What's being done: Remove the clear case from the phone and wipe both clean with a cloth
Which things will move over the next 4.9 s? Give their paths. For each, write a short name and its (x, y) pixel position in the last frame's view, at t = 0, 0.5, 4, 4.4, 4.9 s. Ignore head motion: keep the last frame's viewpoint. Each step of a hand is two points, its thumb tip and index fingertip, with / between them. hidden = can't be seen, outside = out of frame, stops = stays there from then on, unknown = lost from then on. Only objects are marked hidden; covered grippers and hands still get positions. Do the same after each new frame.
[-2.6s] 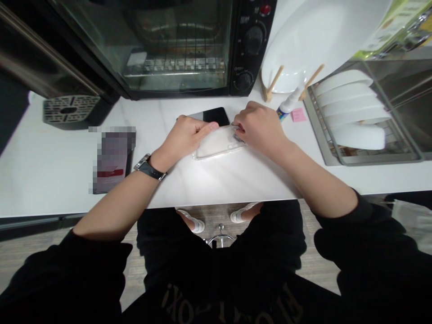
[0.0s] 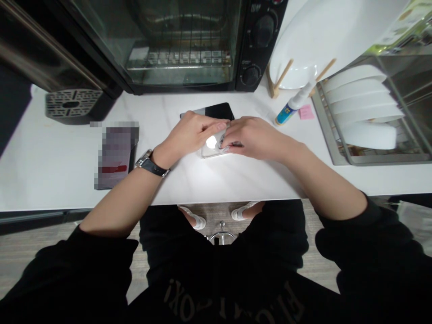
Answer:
small grey cleaning cloth: (223, 146) (242, 133) (218, 133) (210, 153) (228, 140)
left hand: (229, 123)/(224, 130) (224, 124)/(218, 136) (222, 108)/(210, 137) (225, 110)/(207, 138) unknown
right hand: (226, 148)/(225, 153) (246, 125)/(243, 127) (220, 130)/(218, 135) (209, 148)/(209, 151) (229, 139)/(230, 144)

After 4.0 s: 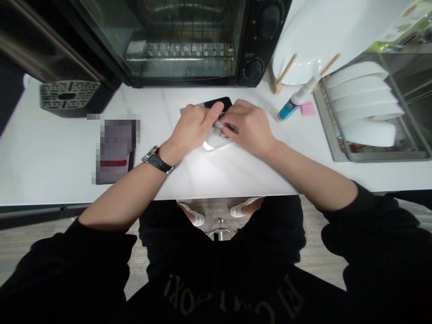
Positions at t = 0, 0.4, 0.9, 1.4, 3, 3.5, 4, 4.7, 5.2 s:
clear phone case: (217, 137) (220, 139) hidden hidden (217, 139) (224, 131) (223, 131) (221, 131) (227, 117)
small grey cleaning cloth: (220, 129) (211, 148) (230, 135) (222, 127) (210, 147) (238, 134) (224, 128) (232, 134) (256, 80)
right hand: (222, 125)/(220, 130) (211, 143)/(210, 146) (231, 135)/(232, 140) (224, 123)/(223, 124) (214, 142)/(213, 146) (242, 133)/(237, 136) (228, 125)/(225, 127) (233, 133)/(231, 139) (269, 80)/(261, 92)

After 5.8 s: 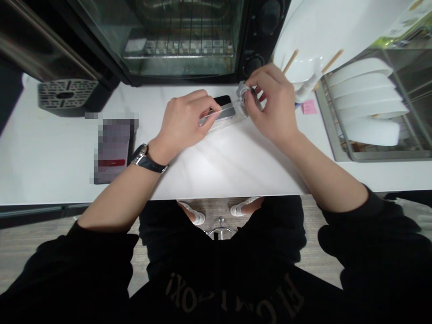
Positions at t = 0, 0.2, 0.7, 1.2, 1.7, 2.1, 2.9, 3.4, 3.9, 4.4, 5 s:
clear phone case: (225, 114) (225, 114) (227, 118) (225, 121) (227, 120) (235, 114) (224, 121) (230, 115) (230, 113) (234, 110) (229, 116)
small grey cleaning cloth: (244, 94) (245, 94) (245, 95) (232, 105) (233, 104) (251, 86) (232, 108) (242, 95) (219, 119) (252, 85) (226, 115)
left hand: (217, 114)/(218, 117) (218, 115)/(219, 119) (217, 124)/(231, 118) (220, 127)/(222, 132) (221, 126)/(218, 133) (220, 126)/(232, 121) (219, 125)/(217, 134) (218, 126)/(228, 124) (222, 127)/(216, 133) (219, 126)/(233, 119) (219, 126)/(215, 134)
right hand: (243, 90)/(243, 95) (242, 90)/(241, 95) (247, 94)/(241, 97) (233, 105)/(230, 109) (235, 104)/(230, 109) (246, 87)/(250, 94) (232, 105)/(229, 107) (235, 90)/(241, 100) (223, 125)/(216, 122) (249, 84)/(252, 93) (225, 115)/(224, 118)

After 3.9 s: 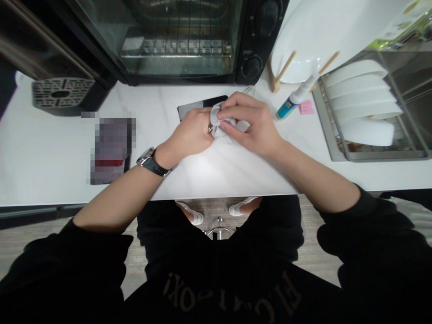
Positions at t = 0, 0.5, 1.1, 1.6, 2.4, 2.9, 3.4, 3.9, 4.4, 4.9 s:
clear phone case: (228, 113) (232, 110) (228, 116) (229, 115) (229, 114) (235, 103) (230, 115) (231, 113) (223, 118) (230, 113)
small grey cleaning cloth: (217, 119) (250, 86) (224, 115) (224, 121) (241, 101) (216, 125) (242, 99) (246, 95) (227, 110) (223, 123)
left hand: (221, 127)/(215, 133) (217, 126)/(231, 119) (218, 126)/(213, 134) (222, 127)/(212, 134) (217, 126)/(229, 123) (217, 129)/(211, 132) (218, 126)/(231, 119) (219, 126)/(233, 119) (218, 126)/(220, 132) (217, 126)/(213, 132)
right hand: (222, 125)/(215, 122) (247, 84)/(250, 93) (223, 115)/(223, 118) (226, 121)/(224, 122) (233, 93)/(243, 101) (219, 134)/(213, 133) (242, 92)/(247, 99) (248, 86)/(249, 88) (226, 109)/(229, 116) (222, 121)/(222, 126)

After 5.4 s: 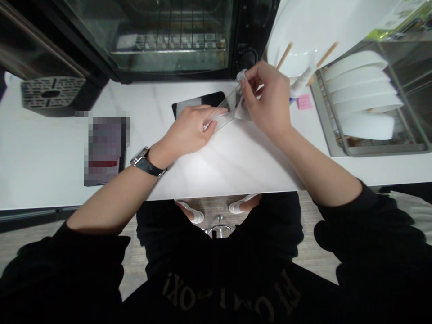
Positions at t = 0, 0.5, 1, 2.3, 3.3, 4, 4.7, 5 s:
clear phone case: (227, 108) (227, 108) (231, 95) (225, 106) (220, 115) (223, 107) (228, 98) (222, 108)
small grey cleaning cloth: (242, 92) (242, 95) (214, 126) (238, 101) (220, 108) (235, 100) (211, 118) (224, 108)
left hand: (216, 124)/(230, 116) (217, 123)/(229, 118) (214, 124)/(209, 130) (214, 123)/(226, 119) (214, 123)/(204, 128) (215, 123)/(224, 121) (212, 126)/(207, 130) (214, 123)/(205, 129)
right hand: (243, 81)/(244, 90) (242, 81)/(244, 89) (212, 124)/(207, 126) (234, 76)/(240, 87) (224, 107)/(226, 114) (237, 79)/(234, 90) (210, 130)/(208, 133) (215, 107)/(217, 114)

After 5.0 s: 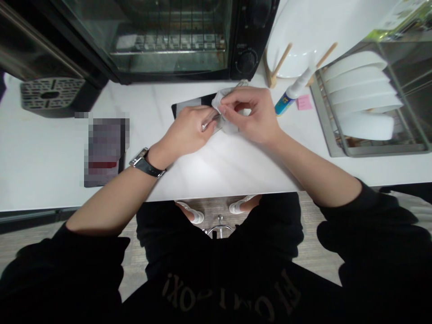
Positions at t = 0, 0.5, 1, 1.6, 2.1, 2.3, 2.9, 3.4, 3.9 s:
clear phone case: (221, 109) (226, 108) (224, 105) (227, 101) (219, 112) (223, 107) (219, 113) (225, 100) (225, 104)
small grey cleaning cloth: (223, 109) (239, 95) (222, 117) (210, 127) (224, 110) (234, 97) (224, 103) (218, 117) (237, 96)
left hand: (214, 124)/(204, 129) (218, 125)/(227, 120) (212, 125)/(203, 130) (215, 131)/(206, 132) (211, 124)/(211, 129) (212, 124)/(223, 120) (213, 125)/(215, 127) (215, 123)/(204, 130) (217, 118)/(223, 111)
right hand: (215, 108)/(217, 115) (241, 71)/(239, 87) (215, 104)/(214, 112) (209, 139)/(207, 137) (220, 96)/(219, 103) (234, 76)/(233, 91) (220, 94)/(220, 104) (210, 113)/(211, 119) (236, 73)/(241, 89)

